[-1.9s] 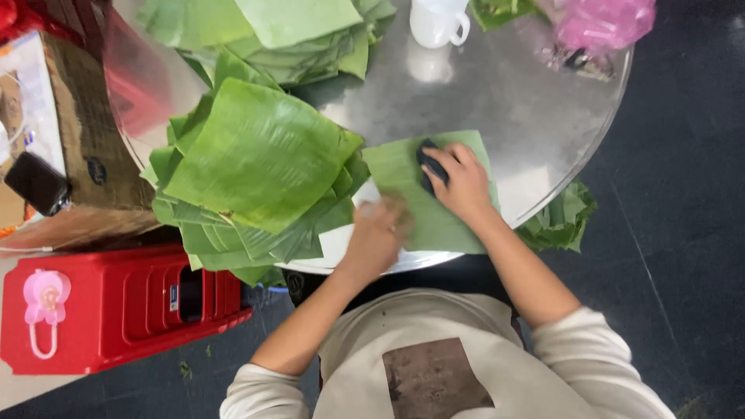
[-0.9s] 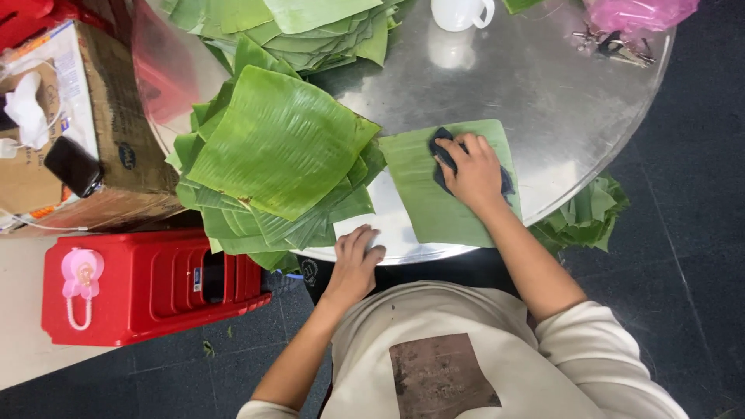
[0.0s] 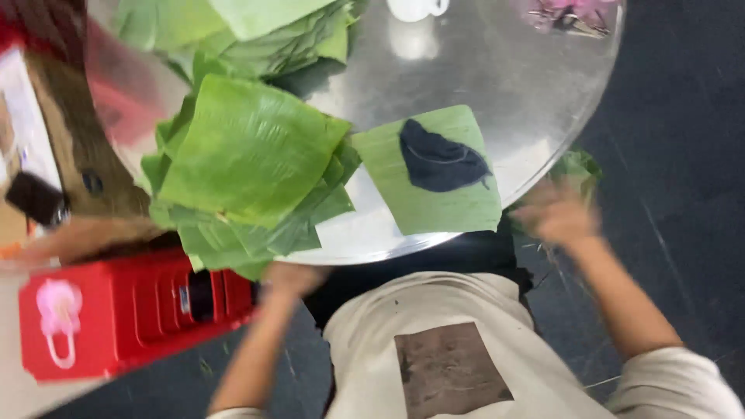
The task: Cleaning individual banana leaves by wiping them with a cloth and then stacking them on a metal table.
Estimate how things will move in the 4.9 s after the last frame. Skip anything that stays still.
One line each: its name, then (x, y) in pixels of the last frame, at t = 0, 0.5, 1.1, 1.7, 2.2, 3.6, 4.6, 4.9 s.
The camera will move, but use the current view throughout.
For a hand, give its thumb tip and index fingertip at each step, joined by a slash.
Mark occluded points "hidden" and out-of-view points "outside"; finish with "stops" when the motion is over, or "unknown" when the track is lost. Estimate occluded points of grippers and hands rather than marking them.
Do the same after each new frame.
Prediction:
dark wiping cloth: (440, 159) (440, 159) (440, 159) (507, 127) (474, 125) (541, 158) (427, 137) (429, 110)
squarish banana leaf piece: (432, 170) (432, 170) (432, 170) (432, 170) (432, 170) (443, 170) (419, 166) (417, 168)
left hand: (333, 258)/(318, 227) (394, 289)/(407, 273) (359, 237)/(365, 224) (393, 201)/(367, 150) (396, 210)/(366, 151) (399, 233)/(409, 224) (364, 158)/(358, 129) (365, 161)/(368, 139)
right hand: (530, 223)/(514, 211) (438, 274)/(428, 265) (500, 166)/(507, 162) (489, 122)/(486, 103) (461, 121)/(454, 105) (543, 144)/(553, 129) (411, 137)/(408, 114) (415, 102)/(409, 92)

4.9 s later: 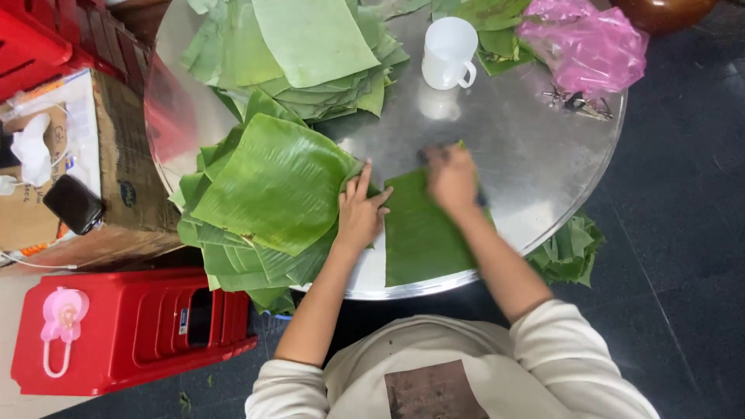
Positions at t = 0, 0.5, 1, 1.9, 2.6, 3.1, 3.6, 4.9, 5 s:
dark wiping cloth: (446, 170) (418, 255) (507, 199) (529, 174) (531, 177) (525, 178) (528, 182) (554, 195) (559, 199)
squarish banana leaf piece: (433, 221) (433, 221) (438, 221) (435, 222) (279, 186) (261, 190) stops
rectangular banana leaf piece: (312, 37) (312, 37) (312, 37) (312, 37) (312, 37) (319, 31) (411, 180) (431, 212) (431, 212)
left hand: (385, 210)/(390, 191) (380, 210)/(391, 196) (398, 189)/(401, 176) (386, 181)/(397, 185) (227, 138)/(230, 113) (341, 83)/(347, 80) (434, 242)/(435, 242) (370, 258)/(370, 252) (367, 267)/(366, 264)
right hand: (433, 162)/(428, 153) (402, 259)/(392, 249) (500, 192)/(503, 174) (521, 172)/(523, 153) (522, 174)/(525, 156) (515, 174)/(520, 156) (519, 171)/(525, 158) (545, 185)/(607, 176) (551, 185)/(607, 178)

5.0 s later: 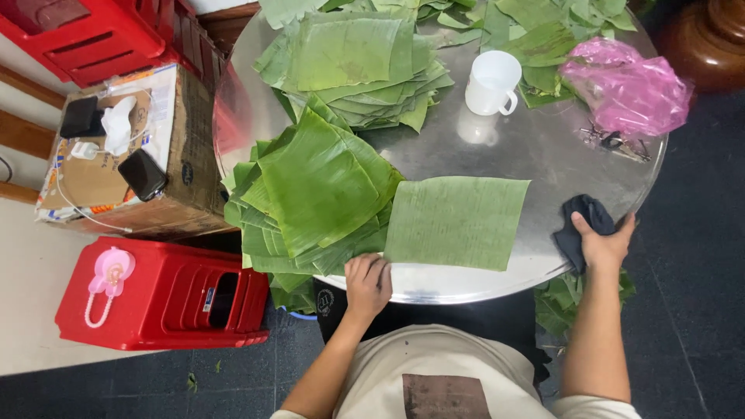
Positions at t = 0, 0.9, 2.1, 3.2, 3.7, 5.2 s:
dark wiping cloth: (583, 229) (544, 298) (405, 256) (409, 222) (455, 286) (455, 202)
rectangular banana leaf piece: (455, 222) (455, 222) (464, 249) (453, 250) (450, 248) (437, 238)
left hand: (387, 264)/(387, 261) (338, 272)/(333, 268) (359, 259)/(358, 257) (368, 251)/(368, 236) (388, 253)/(368, 232) (395, 254)/(382, 223)
right hand: (575, 213)/(634, 214) (534, 283)/(583, 272) (399, 263)/(385, 247) (395, 235)/(382, 215) (442, 307)/(421, 280) (437, 206)/(431, 183)

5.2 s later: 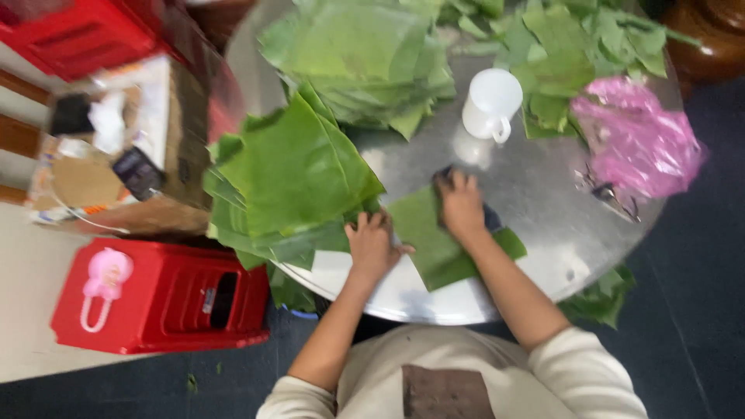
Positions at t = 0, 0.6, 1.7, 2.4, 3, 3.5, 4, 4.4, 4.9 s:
dark wiping cloth: (463, 198) (443, 227) (468, 206) (412, 217) (433, 244) (485, 225) (486, 241) (516, 242) (470, 266)
rectangular banana leaf piece: (448, 235) (457, 242) (479, 247) (479, 247) (479, 247) (479, 247) (479, 247) (459, 235) (452, 241)
left hand: (404, 251)/(389, 220) (413, 266)/(389, 218) (417, 272)/(388, 220) (415, 269)/(382, 218) (411, 247)/(386, 201) (432, 267)/(405, 229) (440, 294)/(417, 243) (438, 300)/(413, 239) (433, 301)/(408, 235)
right hand: (445, 202)/(438, 179) (430, 238)/(413, 222) (451, 195)/(446, 188) (395, 222)/(381, 210) (420, 240)/(407, 224) (475, 220)/(465, 204) (470, 240)/(459, 225) (503, 241)/(494, 225) (454, 276)/(440, 267)

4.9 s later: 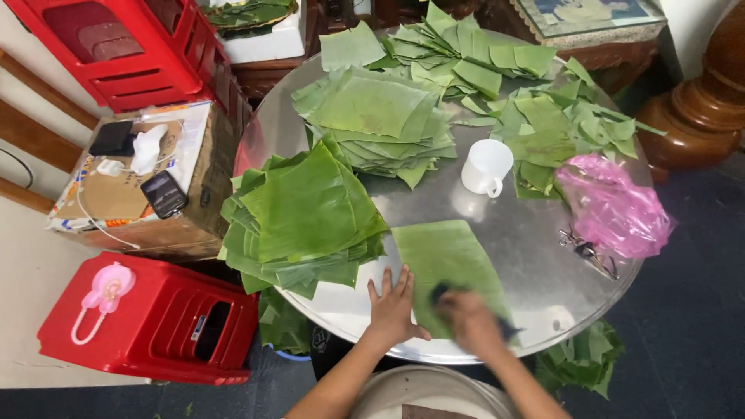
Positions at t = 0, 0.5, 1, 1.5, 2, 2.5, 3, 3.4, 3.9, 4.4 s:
dark wiping cloth: (466, 311) (445, 317) (477, 228) (501, 306) (549, 298) (577, 296) (452, 230) (476, 264) (540, 284) (546, 289)
rectangular banana leaf piece: (452, 279) (452, 279) (452, 279) (452, 279) (455, 287) (454, 271) (442, 272) (442, 272) (451, 275) (317, 202)
left hand: (430, 339)/(409, 273) (422, 344)/(402, 274) (421, 342)/(402, 275) (424, 344)/(406, 278) (426, 332)/(435, 338) (399, 242)/(402, 239) (392, 256)/(395, 249) (395, 258)/(394, 248) (409, 258)/(406, 247) (281, 215)/(252, 181)
right hand: (450, 319)/(437, 309) (429, 323)/(415, 319) (465, 223)/(458, 210) (488, 312)/(482, 286) (547, 290)/(545, 274) (581, 281)/(588, 271) (445, 227)/(439, 218) (465, 256)/(459, 247) (528, 282)/(524, 262) (537, 278)/(533, 266)

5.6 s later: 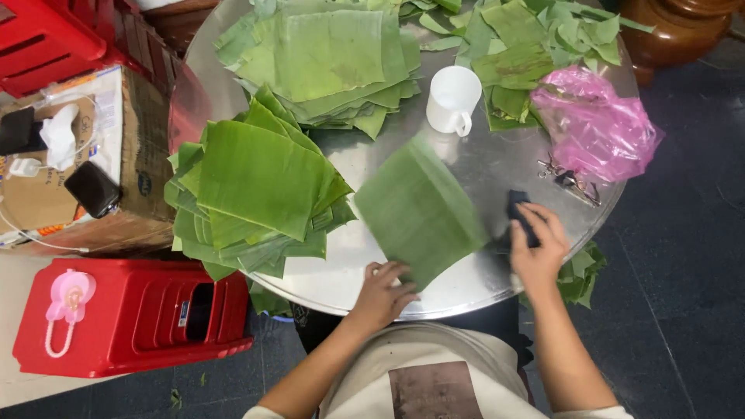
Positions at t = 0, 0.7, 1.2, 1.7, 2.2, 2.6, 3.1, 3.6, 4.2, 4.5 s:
dark wiping cloth: (520, 221) (380, 197) (415, 180) (410, 208) stops
white plastic mug: (453, 99) (453, 99) (453, 99) (453, 99) (450, 112) (448, 156) (439, 162) (438, 163) (444, 191) (445, 197)
left hand: (418, 296)/(415, 287) (399, 295)/(365, 233) (399, 275)/(381, 241) (396, 273)/(384, 226) (396, 273)/(382, 231) stops
right hand: (516, 220)/(517, 208) (364, 204)/(353, 187) (419, 153)/(409, 147) (458, 129)/(497, 107) (463, 119)/(466, 135) (463, 173)/(480, 179) (444, 179)/(466, 182) (443, 178)/(465, 183) (448, 209)/(471, 211) (450, 214)/(473, 217)

